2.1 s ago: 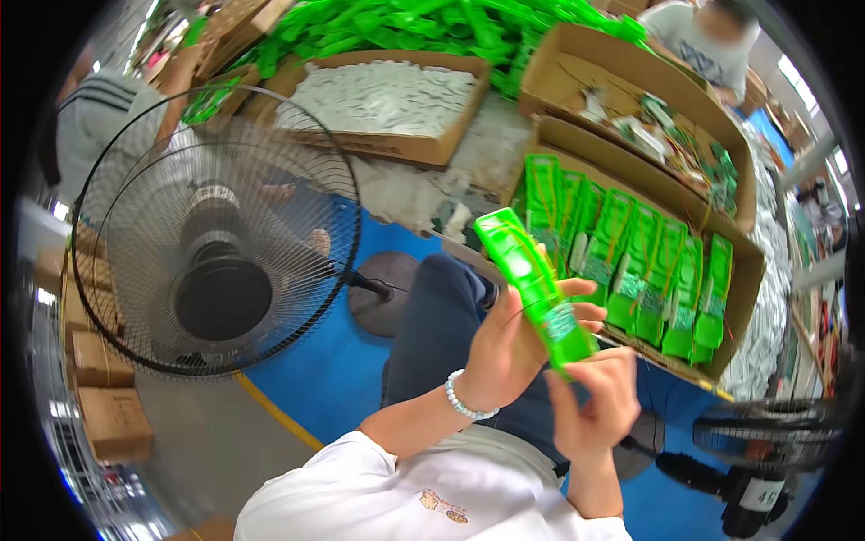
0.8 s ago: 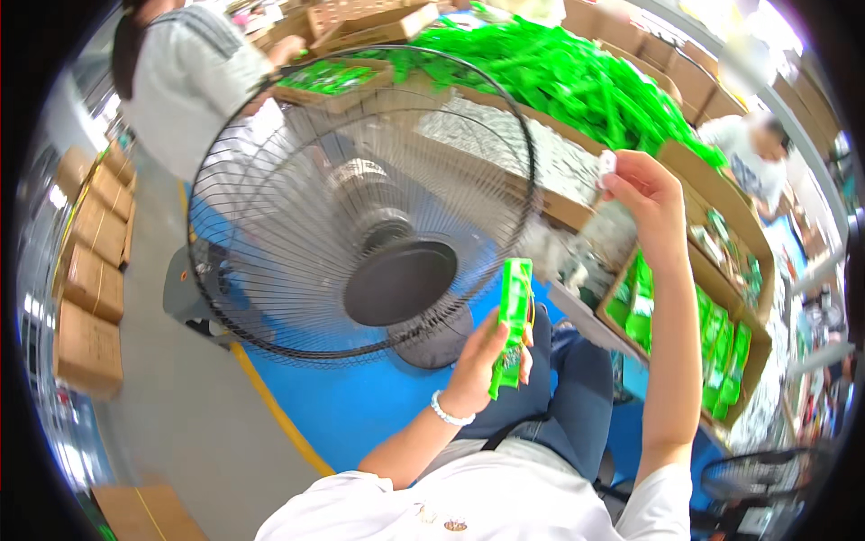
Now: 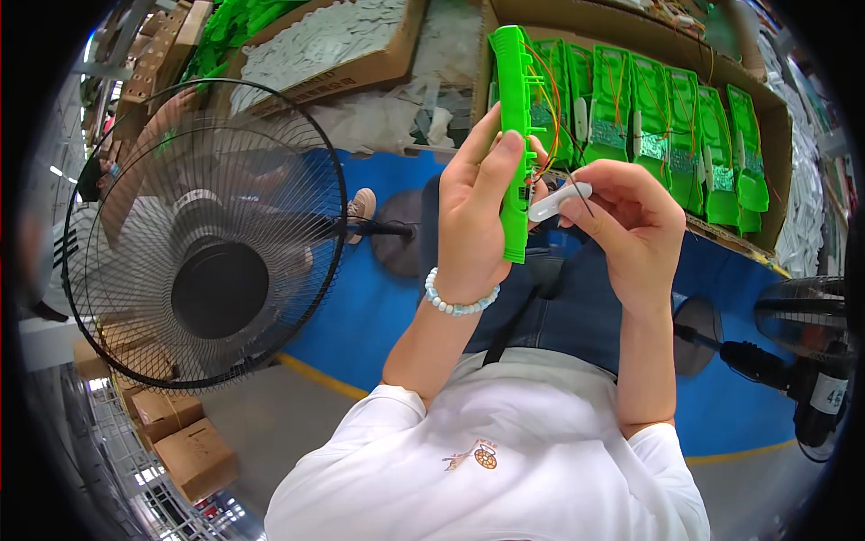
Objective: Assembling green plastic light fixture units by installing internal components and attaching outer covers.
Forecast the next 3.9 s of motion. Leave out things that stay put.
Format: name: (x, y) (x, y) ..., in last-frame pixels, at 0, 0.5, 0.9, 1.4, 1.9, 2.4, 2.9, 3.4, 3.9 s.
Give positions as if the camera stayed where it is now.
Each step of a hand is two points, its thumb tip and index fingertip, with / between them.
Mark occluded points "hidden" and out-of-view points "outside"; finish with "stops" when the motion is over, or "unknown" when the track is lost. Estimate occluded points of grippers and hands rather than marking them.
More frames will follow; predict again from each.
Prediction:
green plastic housing with circuit board: (514, 142) (552, 149) (567, 157) (555, 153) (556, 156) (558, 152) (556, 161) (560, 155) (569, 161)
white oval plastic cover: (558, 202) (581, 192) (575, 196) (574, 193) (561, 206) (563, 205) (561, 209) (567, 205) (573, 206)
left hand: (499, 127)/(527, 120) (542, 134)/(545, 114) (561, 156)/(547, 121) (541, 155)/(537, 119) (526, 158)/(536, 124) (547, 192)/(541, 127) (558, 211)/(537, 128) (563, 204)/(540, 123) (557, 191)/(545, 126)
right hand: (573, 207)/(577, 173) (596, 193)/(598, 156) (587, 188)/(588, 169) (581, 189)/(580, 177) (571, 215)/(579, 188) (568, 213)/(578, 181) (575, 215)/(581, 180) (664, 203)/(626, 195) (588, 203)/(594, 154)

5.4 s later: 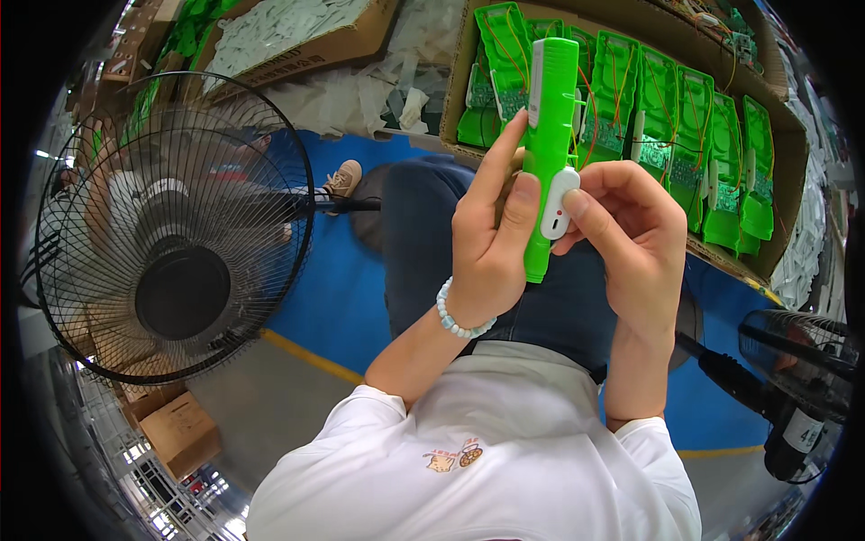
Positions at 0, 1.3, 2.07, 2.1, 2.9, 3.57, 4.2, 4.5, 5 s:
green plastic housing with circuit board: (550, 157) (523, 144) (759, 163) (760, 164) (779, 159) (779, 159) (779, 159) (779, 159) (756, 166)
white oval plastic cover: (560, 203) (523, 240) (756, 169) (757, 172) (761, 166) (761, 166) (753, 176) (748, 182) (739, 192)
green plastic housing with circuit board: (611, 100) (611, 100) (611, 100) (611, 100) (620, 103) (559, 69) (604, 69) (587, 94) (587, 94)
green plastic housing with circuit board: (654, 119) (654, 119) (654, 119) (654, 119) (654, 119) (650, 117) (654, 85) (642, 97) (642, 97)
green plastic housing with circuit board: (691, 146) (691, 146) (691, 146) (691, 146) (691, 146) (691, 146) (694, 138) (682, 111) (674, 97)
green plastic housing with circuit board: (723, 172) (723, 172) (723, 172) (723, 172) (723, 172) (723, 172) (720, 154) (712, 145) (696, 157)
left hand: (526, 178)/(522, 115) (497, 226)/(517, 147) (530, 83)/(514, 42) (524, 81)/(509, 39) (604, 120)/(605, 66) (571, 69)/(542, 7) (646, 151)/(665, 123) (678, 182)/(701, 165) (676, 168)/(693, 154)
right hand: (570, 196)/(571, 182) (526, 284)/(561, 216) (767, 212)/(785, 210) (768, 215)/(785, 213) (699, 182)/(720, 165) (657, 152)/(675, 124) (718, 173)/(734, 148) (706, 183)/(736, 149) (746, 166)/(755, 172)

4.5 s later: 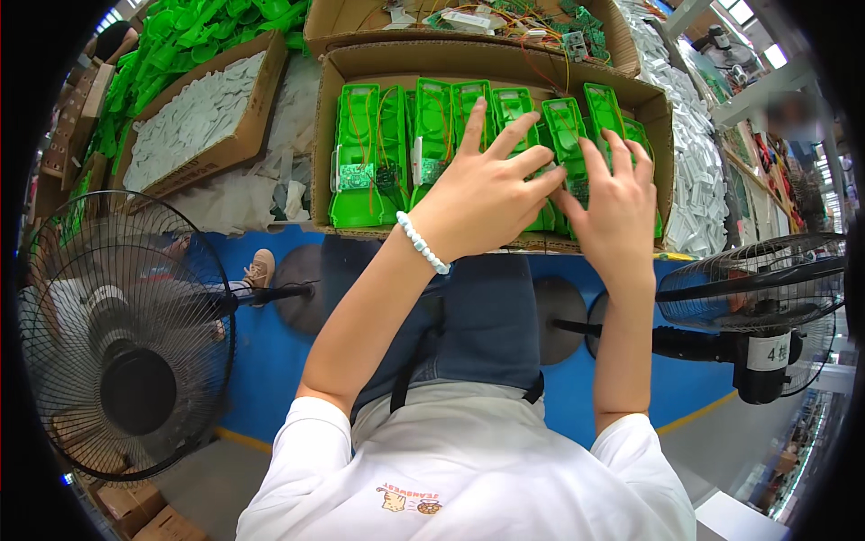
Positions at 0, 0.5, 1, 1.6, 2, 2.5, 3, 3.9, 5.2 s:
green plastic housing with circuit board: (605, 128) (587, 153) (610, 147) (591, 154) (591, 136) (595, 142) stops
white oval plastic cover: (596, 169) (584, 182) (602, 159) (593, 166) (584, 142) (577, 171) (577, 171) (577, 171) hidden
green plastic housing with circuit board: (515, 133) (508, 122) (521, 159) stops
green plastic housing with circuit board: (566, 149) (546, 167) (566, 165) (559, 162) (562, 173) stops
small circuit board with wires and white strip: hidden hidden hidden hidden (582, 55) (587, 30) outside outside (461, 23)
left hand: (536, 196)/(555, 172) (530, 184)/(544, 165) (535, 194)/(573, 176) (535, 201)/(569, 171) (383, 200)/(380, 163) (395, 181)/(391, 152) (398, 187)/(394, 154) outside outside
right hand: (570, 185)/(591, 143) (601, 154)/(614, 155) (606, 179)/(630, 142) (602, 187)/(623, 171) (598, 171)/(612, 147) (592, 37)/(601, 21) unknown

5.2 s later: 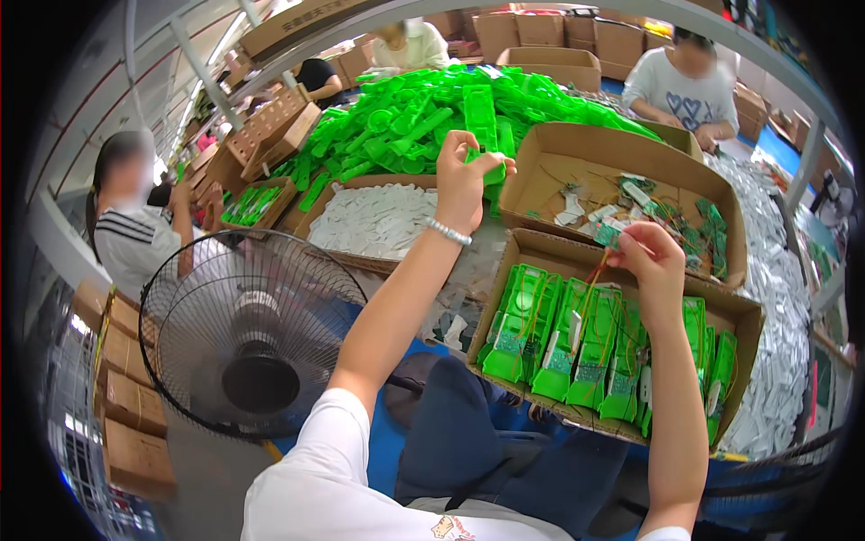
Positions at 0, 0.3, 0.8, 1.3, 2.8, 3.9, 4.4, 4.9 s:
small circuit board with wires and white strip: (610, 237) (613, 227) (626, 234) (626, 238) (628, 235) (622, 236) (622, 237) (601, 207)
green plastic housing shell: (481, 128) (608, 169) (645, 199) (645, 203) (642, 206) (636, 204) (634, 209) (611, 184)
left hand: (500, 157)/(481, 137) (602, 225)/(595, 149) (619, 228)/(631, 187) (621, 225)/(628, 190) (615, 216)/(627, 198) (609, 220)/(620, 197) (606, 216)/(619, 197) (585, 186)/(588, 159)
right hand: (624, 237)/(622, 234) (635, 230)/(633, 221) (643, 233)/(642, 229) (642, 236)/(645, 230) (648, 234)/(644, 219) (644, 234)/(637, 221) (642, 233)/(636, 223) (588, 285)/(590, 260)

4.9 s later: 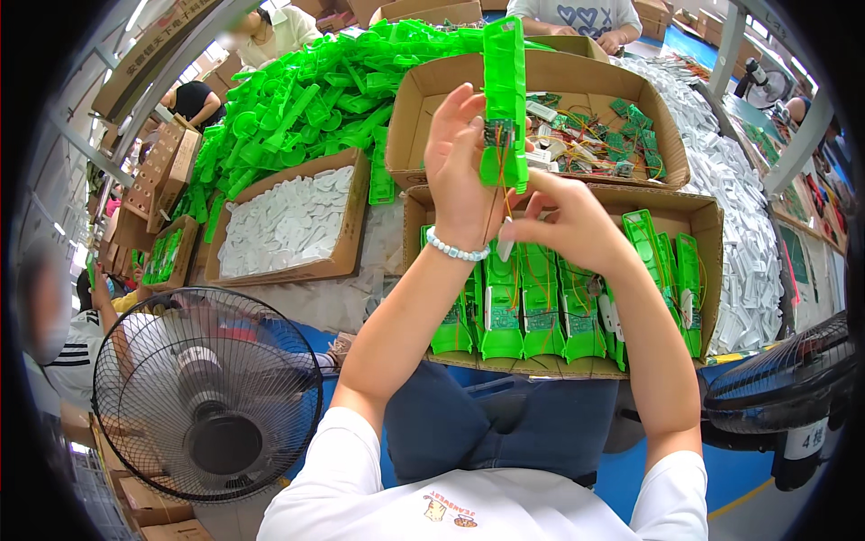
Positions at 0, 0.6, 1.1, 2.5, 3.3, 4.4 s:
small circuit board with wires and white strip: (499, 134) (483, 142) (530, 188) (535, 198) (528, 163) (367, 447)
green plastic housing shell: (504, 105) (467, 112) (546, 145) (554, 155) (538, 114) (353, 415)
left hand: (472, 115)/(471, 85) (474, 114)/(448, 84) (534, 146)/(547, 124) (530, 144)/(551, 140) (520, 113)/(534, 89) (338, 430)/(366, 409)
right hand: (509, 225)/(505, 196) (554, 164)/(556, 146) (618, 132)/(636, 123) (574, 151)/(560, 134) (566, 119)/(560, 89) (308, 219)/(311, 209)

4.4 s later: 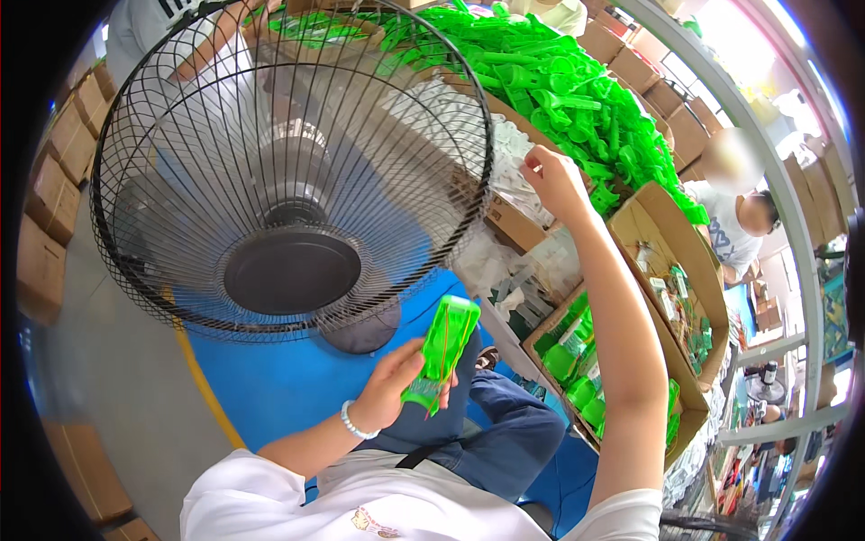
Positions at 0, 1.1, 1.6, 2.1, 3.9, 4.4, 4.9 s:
small circuit board with wires and white strip: (426, 388) (541, 402) (551, 410) hidden (544, 413) (526, 415) hidden
green plastic housing shell: (441, 352) (548, 380) (557, 392) (568, 384) (563, 389) (541, 385) (589, 310)
white oval plastic cover: hidden (552, 412) (559, 419) (551, 414) (542, 398) (517, 407) hidden
left hand: (419, 355)/(449, 354) (557, 370)/(557, 353) (569, 382)/(567, 366) (556, 389)/(558, 366) (539, 366)/(565, 387) (541, 374)/(549, 364) (593, 303)/(596, 271)
right hand: (524, 174)/(531, 170) (554, 418)/(569, 398) (561, 421)/(576, 401) (559, 416)/(565, 405) (541, 427)/(567, 412) (539, 439)/(567, 423) (633, 465)/(643, 462)

